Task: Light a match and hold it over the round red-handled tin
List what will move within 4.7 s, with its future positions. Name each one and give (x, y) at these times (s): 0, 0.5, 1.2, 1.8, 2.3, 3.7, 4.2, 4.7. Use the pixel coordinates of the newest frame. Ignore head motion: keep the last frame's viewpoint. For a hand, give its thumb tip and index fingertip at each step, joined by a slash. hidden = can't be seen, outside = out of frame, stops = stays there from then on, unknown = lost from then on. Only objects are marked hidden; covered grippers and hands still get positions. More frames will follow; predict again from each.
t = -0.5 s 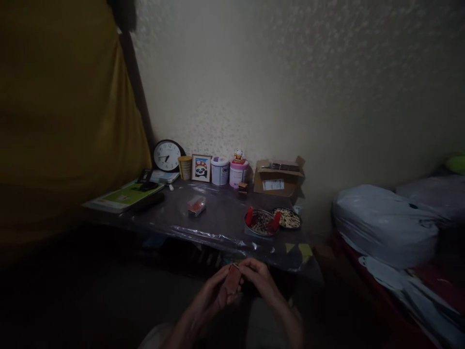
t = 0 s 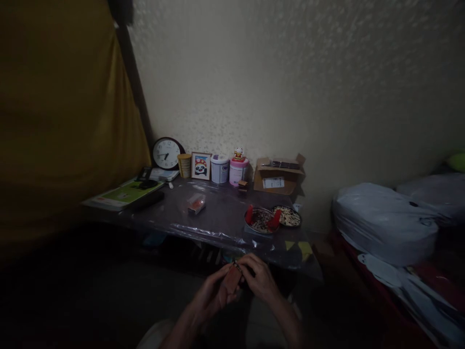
reddish-brown matchbox: (232, 279) (233, 281) (231, 282) (231, 283) (232, 284) (229, 268) (227, 265) (231, 269)
left hand: (230, 270)/(236, 266) (232, 271)/(238, 269) (231, 272)/(239, 269) (231, 274)/(241, 266) (230, 274)/(238, 265) (223, 264)/(226, 255) (222, 263)/(225, 262) (226, 262)/(229, 256)
right hand: (242, 266)/(237, 268) (241, 270)/(237, 275) (242, 271)/(239, 279) (245, 272)/(241, 279) (245, 275)/(239, 280) (240, 265)/(242, 270) (236, 271)/(234, 275) (238, 269)/(239, 273)

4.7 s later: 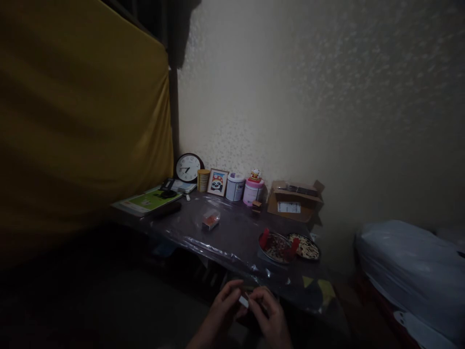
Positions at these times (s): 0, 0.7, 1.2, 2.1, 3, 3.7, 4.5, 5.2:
reddish-brown matchbox: (243, 299) (249, 298) (249, 294) (247, 292) (246, 292) (250, 307) (253, 310) (253, 301)
wooden matchstick: hidden (262, 287) (260, 283) hidden hidden (257, 304) (263, 309) (283, 292)
left hand: (238, 289)/(241, 283) (241, 297)/(247, 295) (241, 297)/(244, 291) (239, 295)/(241, 289) (240, 293)/(244, 292) (243, 311)/(245, 303) (246, 315)/(247, 307) (246, 308)/(249, 303)
right hand: (251, 299)/(251, 304) (263, 289)/(262, 290) (262, 286)/(263, 284) (257, 292)/(254, 293) (255, 293)/(252, 295) (263, 310)/(258, 309) (271, 318)/(265, 314) (289, 300)/(283, 296)

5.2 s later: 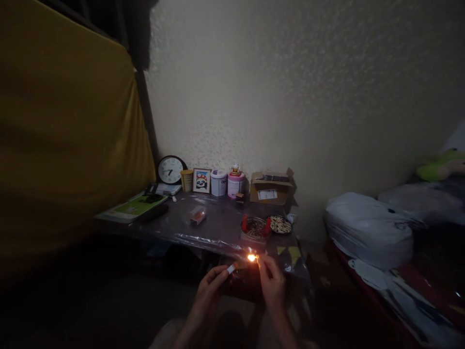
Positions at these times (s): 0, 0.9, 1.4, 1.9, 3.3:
reddish-brown matchbox: (232, 268) (209, 280) (209, 280) (210, 280) (209, 275)
wooden matchstick: (256, 258) (261, 244) (257, 241) (255, 238) (249, 217)
left hand: (226, 273)/(230, 270) (204, 281)/(209, 280) unknown
right hand: (260, 262)/(256, 260) (267, 247)/(265, 247) (263, 243)/(262, 243) (260, 242)/(260, 242) (253, 218)/(253, 219)

